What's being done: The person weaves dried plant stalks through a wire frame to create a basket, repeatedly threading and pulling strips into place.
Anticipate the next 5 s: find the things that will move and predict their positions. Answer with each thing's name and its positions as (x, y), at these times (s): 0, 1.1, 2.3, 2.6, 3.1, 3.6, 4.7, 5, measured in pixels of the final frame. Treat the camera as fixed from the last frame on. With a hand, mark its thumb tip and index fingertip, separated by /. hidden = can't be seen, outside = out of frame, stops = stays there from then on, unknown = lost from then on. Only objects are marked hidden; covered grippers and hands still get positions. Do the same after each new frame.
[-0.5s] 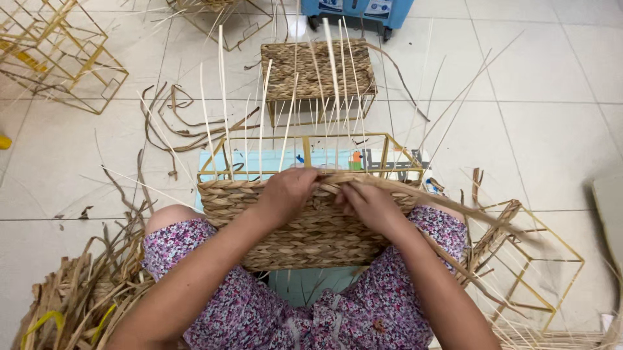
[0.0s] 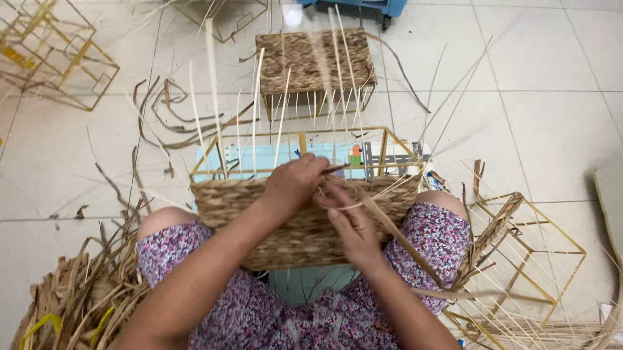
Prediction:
dried stalk strip with dark tip: (391, 229) (362, 239) (402, 233) (447, 198) (411, 187) (422, 181) (446, 145) (394, 165)
dried stalk strip: hidden (442, 194) (439, 197) (362, 188) (366, 197) (362, 191) (385, 197) (385, 202)
left hand: (322, 178)/(320, 168) (324, 175)/(319, 172) (323, 176)/(320, 164) (340, 169)/(340, 171) (340, 171)/(332, 175) (344, 178)/(347, 176) (342, 176)/(343, 178) (343, 172)/(339, 181)
right hand: (339, 200)/(330, 187) (347, 190)/(349, 188) (345, 166)/(344, 176) (381, 199)/(369, 182) (396, 189)/(396, 188) (374, 194)/(378, 191) (406, 174)/(414, 154) (405, 174)/(407, 172)

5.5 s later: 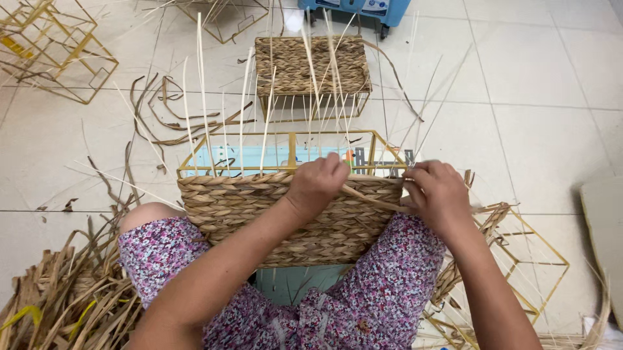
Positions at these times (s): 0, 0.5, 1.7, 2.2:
dried stalk strip with dark tip: (389, 178) (385, 179) (376, 196) hidden
dried stalk strip: (382, 203) (459, 160) (384, 183) (421, 175)
left hand: (336, 162)/(334, 173) (348, 173)/(345, 169) (353, 177)/(348, 181) (367, 179)/(364, 181)
right hand: (399, 187)/(401, 185) (380, 182)/(381, 178) (384, 186)/(390, 184) (394, 192)/(401, 194)

